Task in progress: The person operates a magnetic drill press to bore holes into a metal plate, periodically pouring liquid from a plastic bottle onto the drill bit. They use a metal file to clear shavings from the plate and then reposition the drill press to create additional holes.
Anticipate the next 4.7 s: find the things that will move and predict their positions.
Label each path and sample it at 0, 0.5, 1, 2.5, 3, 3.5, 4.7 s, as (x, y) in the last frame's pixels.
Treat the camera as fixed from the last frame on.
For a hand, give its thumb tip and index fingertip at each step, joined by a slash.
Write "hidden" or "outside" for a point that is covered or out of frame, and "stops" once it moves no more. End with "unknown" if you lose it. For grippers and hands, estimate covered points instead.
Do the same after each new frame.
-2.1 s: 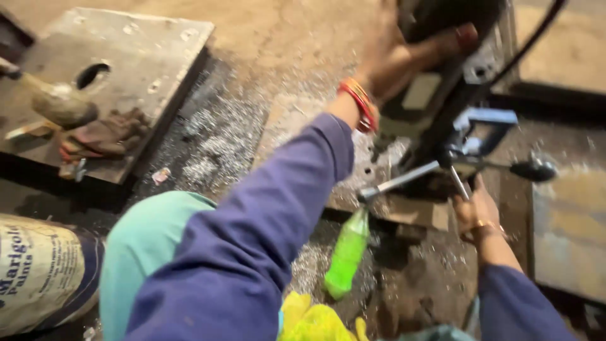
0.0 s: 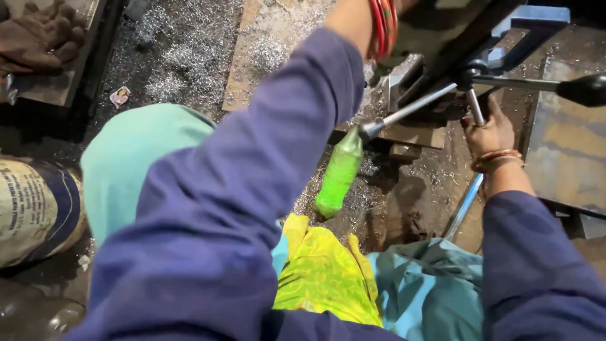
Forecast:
magnetic drill press: (459, 43) (459, 42) (464, 51) (458, 65) (458, 68) (467, 63) (441, 54)
right hand: (468, 120)/(493, 95) (462, 120)/(494, 96) (470, 116)/(484, 98) (476, 116)/(484, 100) (475, 118)/(483, 103) (476, 116)/(487, 101) (486, 146)/(502, 141)

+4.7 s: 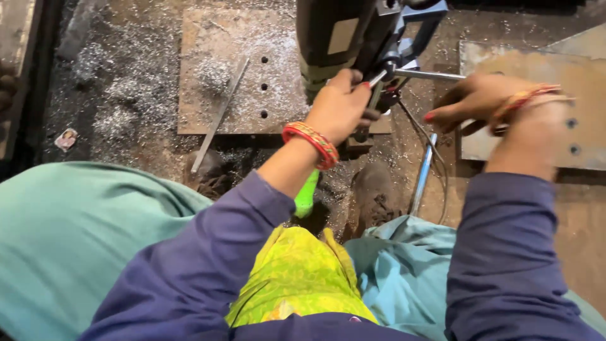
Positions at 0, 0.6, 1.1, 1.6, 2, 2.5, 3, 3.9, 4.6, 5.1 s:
magnetic drill press: (371, 45) (389, 48) (381, 42) (386, 47) (392, 56) (386, 59) (381, 57) (377, 60) (382, 60) (383, 62)
left hand: (367, 83)/(366, 79) (320, 41)/(302, 27) outside outside (396, 8)/outside (382, 2)/outside (379, 22)/(374, 4) (370, 17)/(374, 14) (380, 16)/(396, 15) (379, 18)/(392, 16)
right hand: (425, 121)/(439, 115) (408, 111)/(410, 113) (409, 88)/(425, 75) (411, 96)/(422, 78) (420, 106)/(422, 87) (419, 109)/(425, 100) (445, 95)/(472, 94) (433, 94)/(466, 92) (436, 97)/(466, 95) (435, 102)/(466, 101)

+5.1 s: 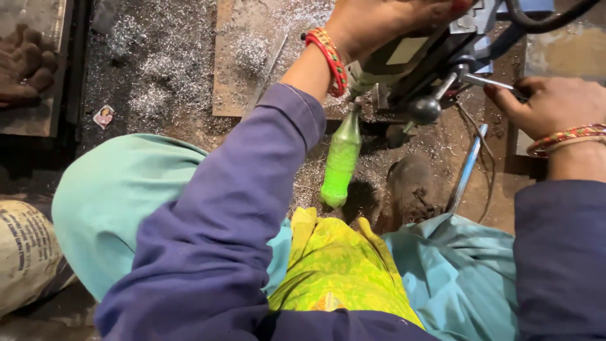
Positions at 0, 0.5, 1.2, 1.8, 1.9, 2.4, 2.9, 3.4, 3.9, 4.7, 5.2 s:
magnetic drill press: (436, 52) (431, 53) (431, 42) (441, 32) (438, 33) (435, 35) (431, 36) (441, 37) (468, 33) (434, 48) (426, 46)
left hand: (444, 4)/(459, 0) (435, 3)/outside (428, 13)/outside (437, 68)/(428, 42) (448, 84)/(454, 70) (448, 87)/(461, 96) (449, 89)/(461, 99) (451, 87)/(468, 99) (441, 75)/(458, 87) (401, 105)/(393, 104) (391, 78)/(395, 105)
right hand: (491, 96)/(527, 95) (483, 96)/(513, 95) (496, 88)/(512, 84) (541, 69)/(529, 75) (593, 64)/(551, 75) (446, 106)/(477, 58) (449, 99)/(469, 58) (438, 103)/(484, 53) (497, 82)/(496, 55) (516, 81)/(529, 81) (492, 107)/(500, 100)

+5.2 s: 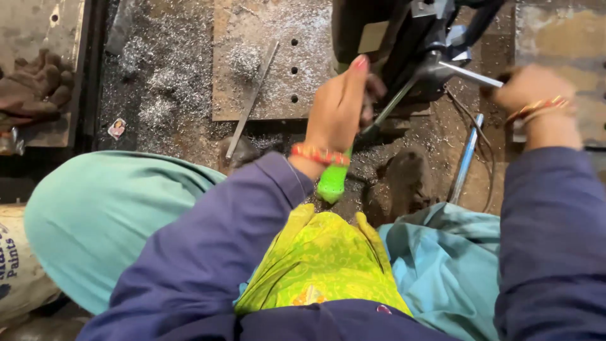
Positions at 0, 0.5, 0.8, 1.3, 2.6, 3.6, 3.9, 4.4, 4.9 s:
magnetic drill press: (405, 40) (430, 39) (436, 40) (425, 48) (416, 55) (417, 48) stops
green plastic bottle: (335, 170) (342, 148) (342, 149) (333, 147) (314, 136) (334, 129) stops
left hand: (358, 74)/(369, 99) (349, 178)/(324, 164) (352, 173)/(327, 163) (343, 171)/(318, 158) (323, 161)/(301, 148) (409, 99)/(382, 113) (412, 98)/(394, 106) stops
right hand: (487, 94)/(498, 86) (419, 104)/(412, 125) (419, 103)/(414, 123) (428, 98)/(435, 115) (511, 95)/(536, 80) (516, 72)/(526, 91) (521, 72)/(525, 86) (520, 73)/(527, 93) (520, 72)/(523, 84)

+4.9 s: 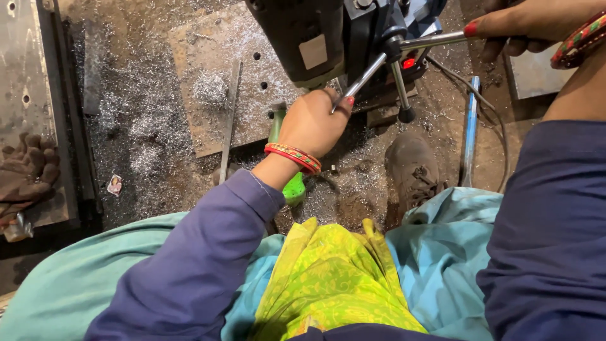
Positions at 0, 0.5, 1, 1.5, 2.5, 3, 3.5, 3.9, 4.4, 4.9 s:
magnetic drill press: (352, 40) (350, 43) (349, 44) (350, 43) (351, 42) (353, 44) (352, 42) (351, 46) (355, 50) (360, 49)
left hand: (349, 102)/(340, 113) (347, 103)/(341, 110) (343, 106)/(340, 110) (340, 107)/(340, 108) (343, 102)/(340, 107) (346, 100)/(338, 110) (346, 99)/(337, 105) (342, 99)/(333, 104) (346, 100)/(336, 106) (349, 92)/(339, 96)
right hand: (470, 31)/(480, 41) (471, 29)/(479, 37) (470, 27)/(477, 34) (470, 27)/(478, 31) (472, 25)/(477, 29) (476, 22)/(481, 25) (475, 20)/(496, 35) (476, 20)/(492, 31) stops

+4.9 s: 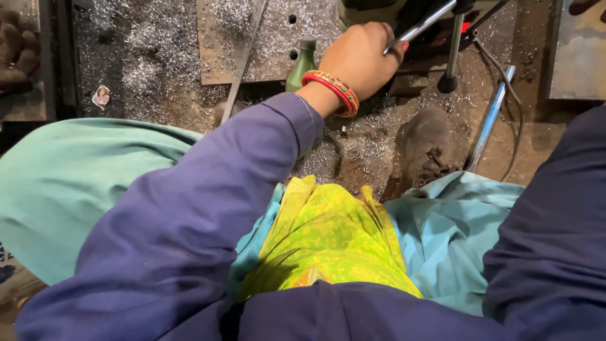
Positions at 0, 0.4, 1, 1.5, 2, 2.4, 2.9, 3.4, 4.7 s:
magnetic drill press: (417, 11) (416, 4) outside outside outside outside outside stops
right hand: (534, 10)/(540, 30) (540, 2)/(545, 24) outside/(559, 7) outside outside/(553, 14) outside/(558, 12) outside outside outside

